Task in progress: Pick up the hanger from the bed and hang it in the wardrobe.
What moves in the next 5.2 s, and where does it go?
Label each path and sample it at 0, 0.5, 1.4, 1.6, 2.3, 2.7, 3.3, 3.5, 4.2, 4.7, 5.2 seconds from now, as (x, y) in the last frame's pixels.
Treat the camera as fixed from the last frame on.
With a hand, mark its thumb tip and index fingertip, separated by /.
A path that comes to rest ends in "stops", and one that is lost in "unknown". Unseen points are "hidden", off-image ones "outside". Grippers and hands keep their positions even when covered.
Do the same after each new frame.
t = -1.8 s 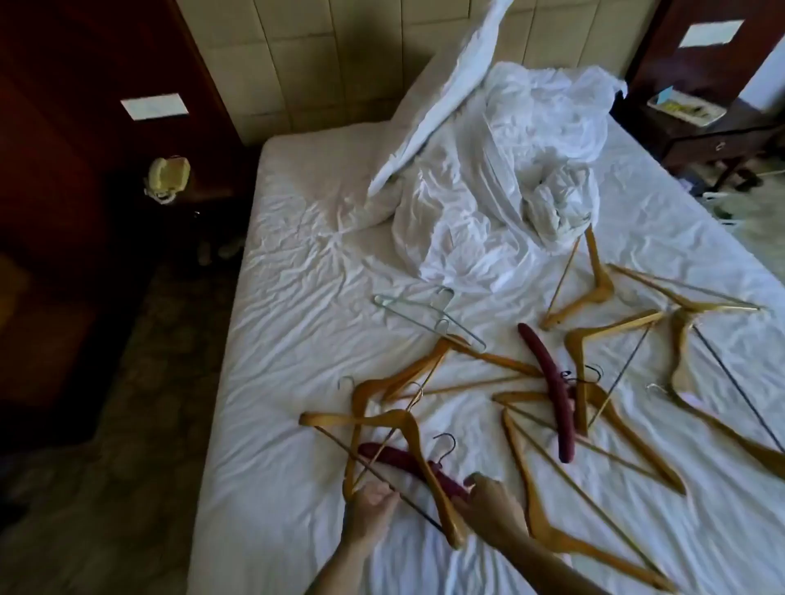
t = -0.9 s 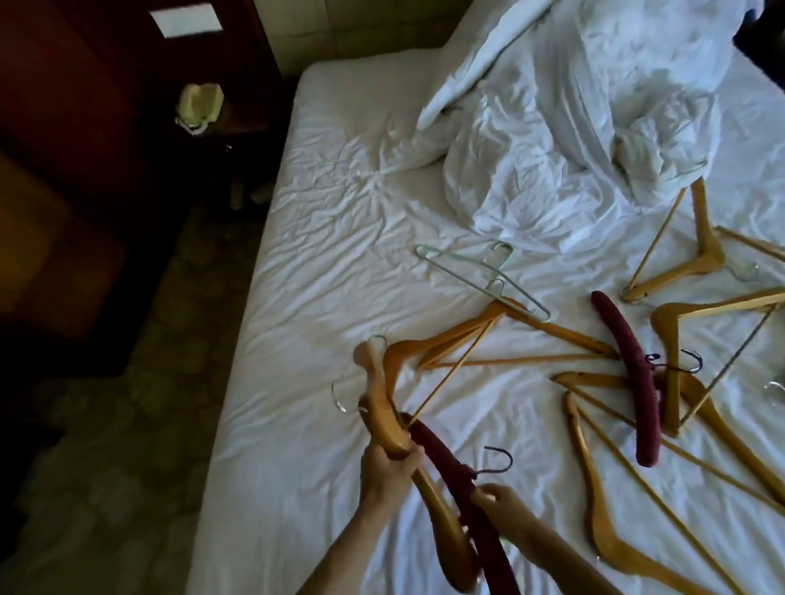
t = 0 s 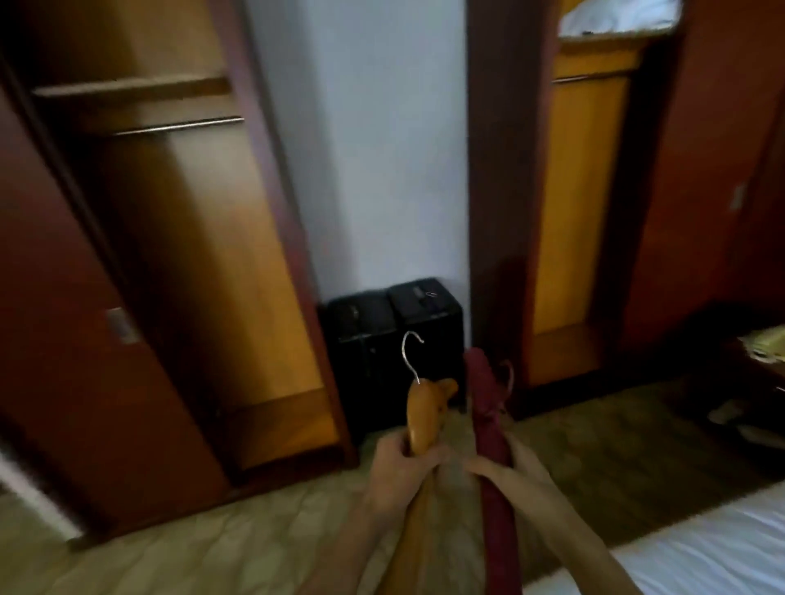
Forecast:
wide-shouldered wooden hanger: (423, 423) (190, 304) (196, 179) (205, 161) (233, 144) (236, 150) (234, 160) (235, 161) hidden hidden hidden
dark red padded hanger: (491, 436) (226, 302) (223, 185) (231, 165) (246, 145) (250, 146) (243, 161) (243, 156) hidden hidden hidden
left hand: (447, 454)/(440, 461) (215, 306)/(214, 314) (208, 178)/(209, 185) (217, 162)/(217, 167) (239, 140)/(240, 144) (245, 147)/(243, 151) (237, 152)/(240, 160) (232, 185)/(234, 189) (239, 396)/(235, 398) (244, 468)/(235, 465) (297, 527)/(287, 524)
right hand: (461, 463)/(469, 445) (207, 311)/(217, 310) (212, 184)/(216, 190) (216, 159)/(223, 164) (239, 138)/(237, 142) (242, 139)/(245, 145) (242, 159)/(244, 167) (248, 196)/(248, 201) (261, 404)/(260, 409) (199, 525)/(196, 523) outside

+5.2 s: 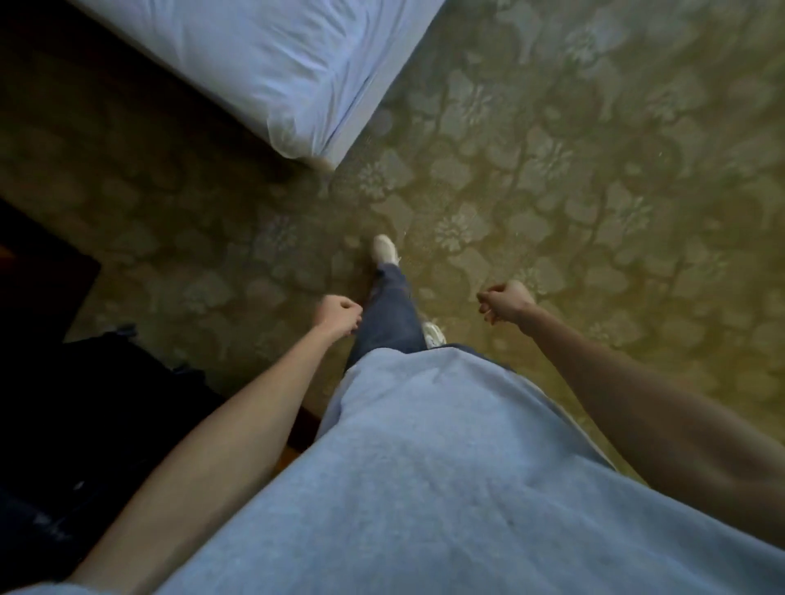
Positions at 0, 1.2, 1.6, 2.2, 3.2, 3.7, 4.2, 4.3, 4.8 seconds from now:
left hand: (356, 311)/(362, 319) outside outside outside outside outside outside outside unknown
right hand: (483, 299)/(481, 308) outside outside outside outside outside outside outside unknown

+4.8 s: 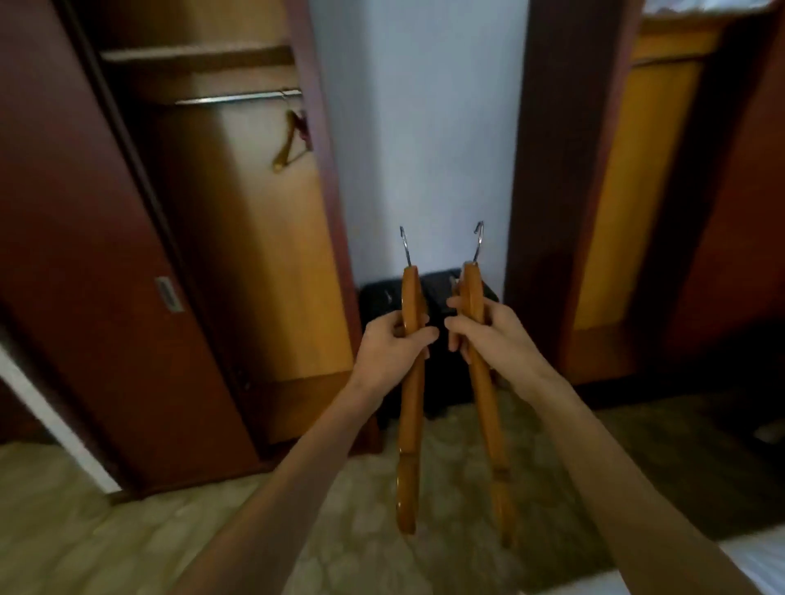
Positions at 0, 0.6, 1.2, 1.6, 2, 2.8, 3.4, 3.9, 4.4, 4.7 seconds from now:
wooden hanger with crossbar: (412, 313) (237, 223) (230, 169) (251, 142) (280, 127) (301, 134) (297, 150) (297, 150) hidden hidden
wooden hanger with crossbar: (475, 309) (279, 207) (242, 154) (242, 132) (260, 118) (282, 126) (266, 126) hidden hidden hidden
left hand: (434, 329)/(432, 326) (238, 215)/(235, 225) (226, 158)/(228, 167) (236, 137)/(238, 143) (254, 117)/(257, 123) (273, 124)/(276, 132) (259, 147)/(262, 146) (297, 235)/(301, 231) (295, 346)/(293, 348) (280, 389)/(275, 388)
right hand: (449, 320)/(445, 304) (261, 215)/(262, 212) (230, 157)/(231, 163) (233, 133)/(237, 141) (252, 114)/(254, 120) (277, 121)/(279, 126) (268, 130)/(267, 140) (288, 220)/(291, 217) (297, 354)/(299, 359) (260, 421)/(259, 426)

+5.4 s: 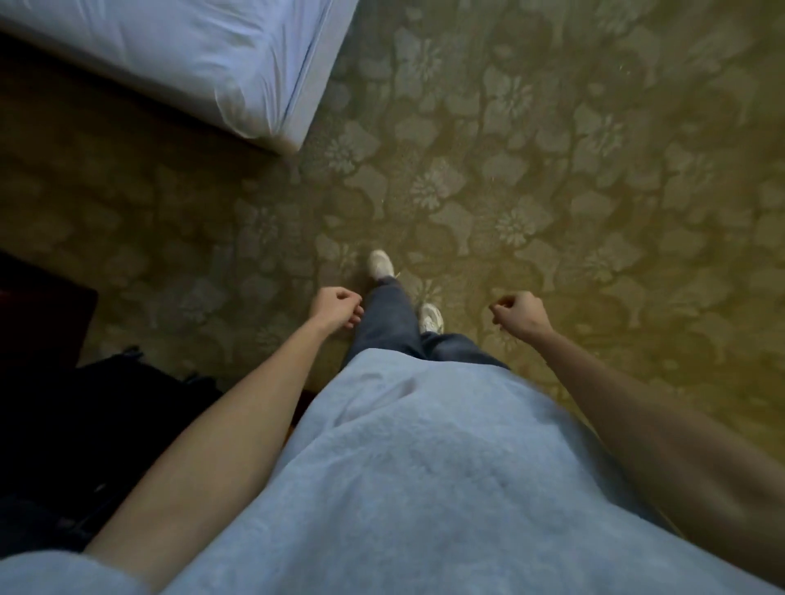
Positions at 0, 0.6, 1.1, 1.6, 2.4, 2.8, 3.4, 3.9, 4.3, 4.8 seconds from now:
left hand: (356, 300)/(361, 305) (315, 98)/(320, 105) outside outside outside outside outside outside outside outside
right hand: (498, 309)/(495, 318) (461, 27)/(454, 41) outside outside outside outside outside outside outside outside

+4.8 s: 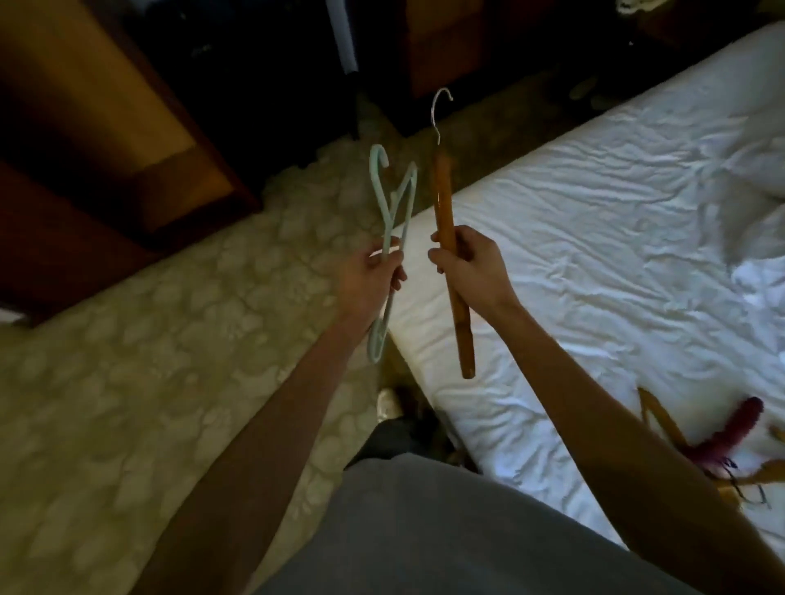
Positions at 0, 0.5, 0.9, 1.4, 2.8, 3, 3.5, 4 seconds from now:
pale green plastic hanger: (389, 245) (134, 269) outside outside outside outside outside outside
wooden hanger with crossbar: (445, 215) (132, 225) outside outside outside outside outside outside
left hand: (394, 252)/(400, 249) (122, 278)/(128, 270) outside outside outside outside outside outside
right hand: (432, 250)/(432, 242) (113, 265)/(129, 260) outside outside outside outside outside outside

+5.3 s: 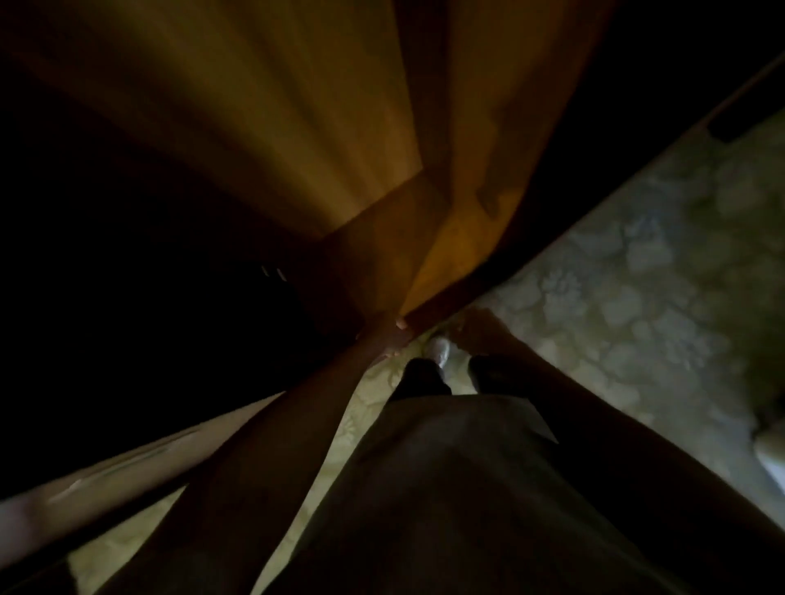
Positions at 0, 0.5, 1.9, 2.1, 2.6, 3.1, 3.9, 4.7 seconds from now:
left hand: (410, 337)/(404, 341) (459, 375)/(453, 384) outside outside outside outside outside outside
right hand: (448, 336)/(453, 338) (519, 443)/(510, 448) outside outside outside outside outside outside

